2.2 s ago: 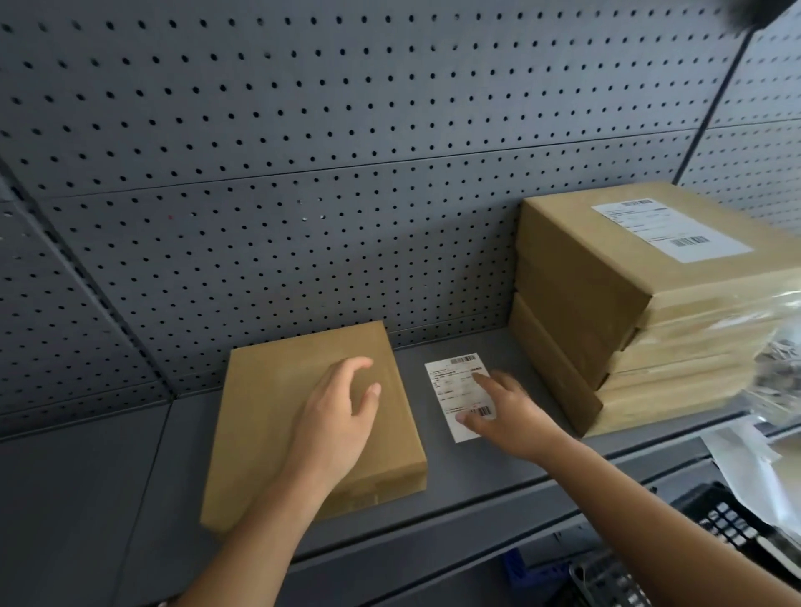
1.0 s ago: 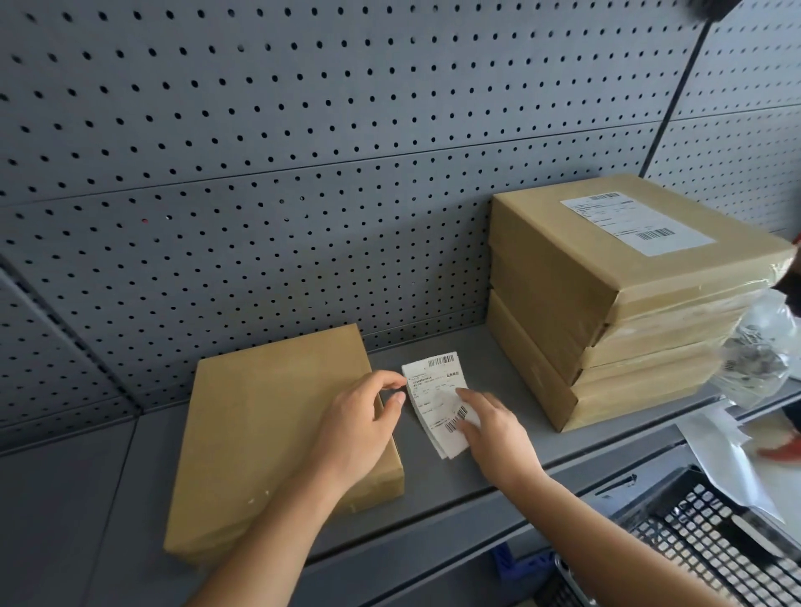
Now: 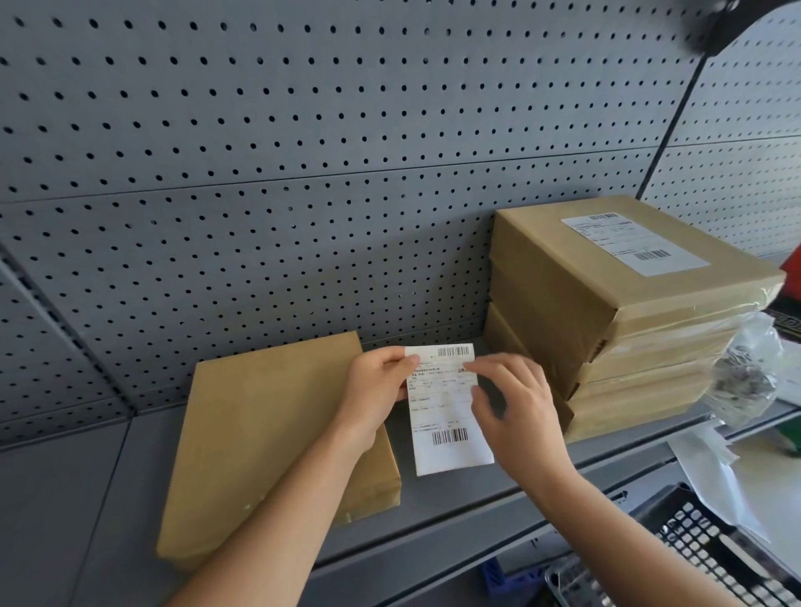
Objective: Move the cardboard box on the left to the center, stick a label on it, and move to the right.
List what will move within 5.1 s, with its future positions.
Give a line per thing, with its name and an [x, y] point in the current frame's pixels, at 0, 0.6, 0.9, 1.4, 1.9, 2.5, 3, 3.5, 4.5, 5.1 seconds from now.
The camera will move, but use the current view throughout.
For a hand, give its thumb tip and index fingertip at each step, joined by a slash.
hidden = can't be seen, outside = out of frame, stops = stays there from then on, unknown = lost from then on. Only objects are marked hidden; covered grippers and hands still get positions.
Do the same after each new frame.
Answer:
white shipping label: [447, 408] [436, 421] [434, 420] [429, 416] [431, 404] [432, 394] [480, 353] [523, 339] [394, 369] [276, 384]
label backing strip with spare label: hidden hidden hidden hidden hidden [464, 370] [437, 377] [432, 389] [470, 412] [470, 412]
left hand: [413, 356]/[425, 360] [403, 350]/[425, 370] [409, 358]/[418, 366] [394, 358]/[404, 366] [417, 340]/[422, 333] [418, 365]/[437, 366] [399, 380]/[422, 379] [404, 384]/[429, 385] [380, 339]/[386, 344] [245, 365]/[257, 371]
right hand: [477, 389]/[470, 368] [426, 371]/[417, 358] [427, 370]/[415, 360] [441, 368]/[434, 365] [457, 358]/[452, 357] [495, 348]/[486, 345] [550, 310]/[538, 302] [581, 282]/[575, 272] [421, 296]/[403, 283] [318, 361]/[307, 363]

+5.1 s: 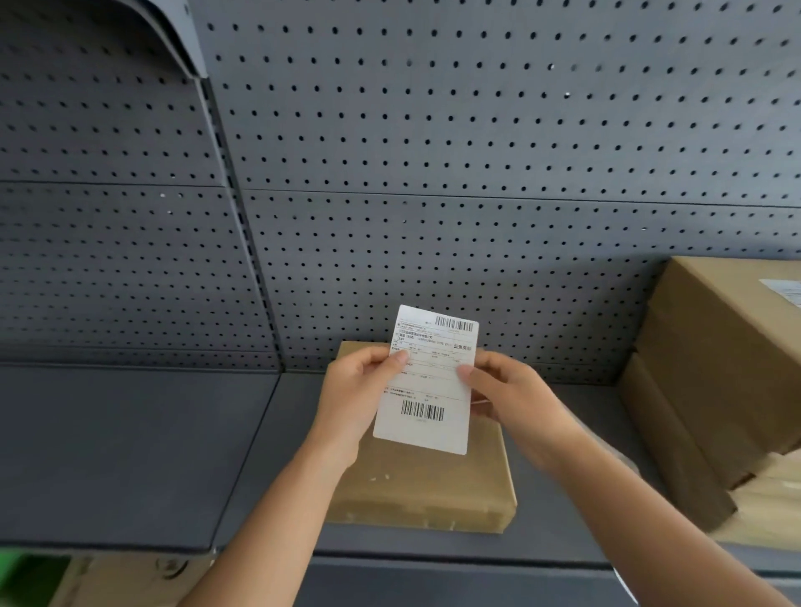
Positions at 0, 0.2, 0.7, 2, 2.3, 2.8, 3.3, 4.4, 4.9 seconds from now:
flat brown cardboard box: [423, 444] [423, 444] [423, 444] [423, 444] [423, 444] [423, 444] [423, 444] [407, 435] [443, 414]
white shipping label: [428, 378] [412, 390] [408, 404] [401, 411] [407, 409] [407, 409] [407, 409] [407, 409] [442, 385]
left hand: [402, 354]/[409, 362] [382, 366]/[394, 374] [379, 382]/[380, 377] [393, 383]/[391, 351] [371, 380]/[367, 349] [391, 422]/[394, 381] [386, 440]/[386, 394] [321, 434]/[309, 422] [361, 423]/[372, 414]
right hand: [461, 367]/[450, 367] [445, 379]/[435, 378] [435, 389]/[439, 364] [411, 390]/[417, 358] [434, 390]/[449, 358] [403, 430]/[417, 388] [428, 445]/[442, 398] [487, 454]/[507, 430] [528, 428]/[529, 406]

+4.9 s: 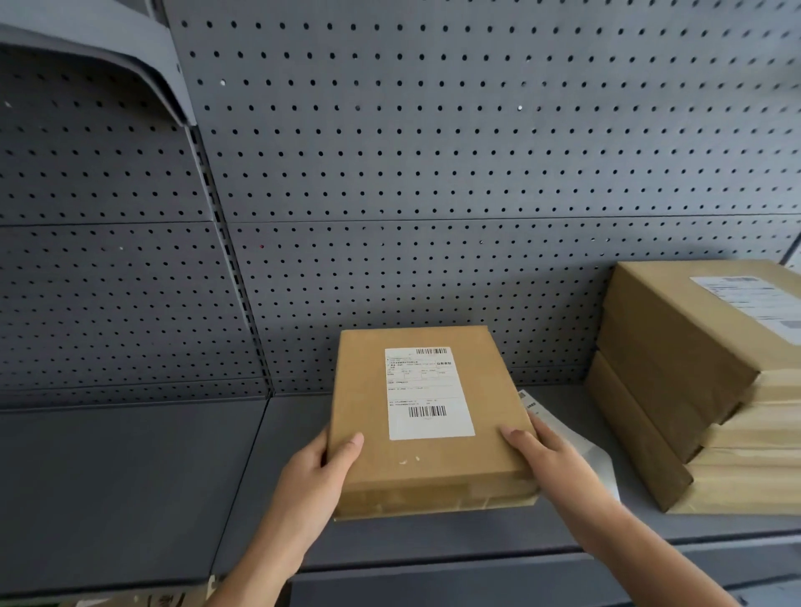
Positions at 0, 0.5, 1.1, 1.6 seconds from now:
flat brown cardboard box: [431, 418] [536, 316] [795, 256] outside
white shipping label: [427, 392] [536, 279] outside outside
left hand: [355, 432]/[364, 424] [458, 319]/[477, 313] [775, 218]/[738, 234] outside/[732, 258]
right hand: [507, 422]/[506, 403] [671, 307]/[658, 290] outside outside

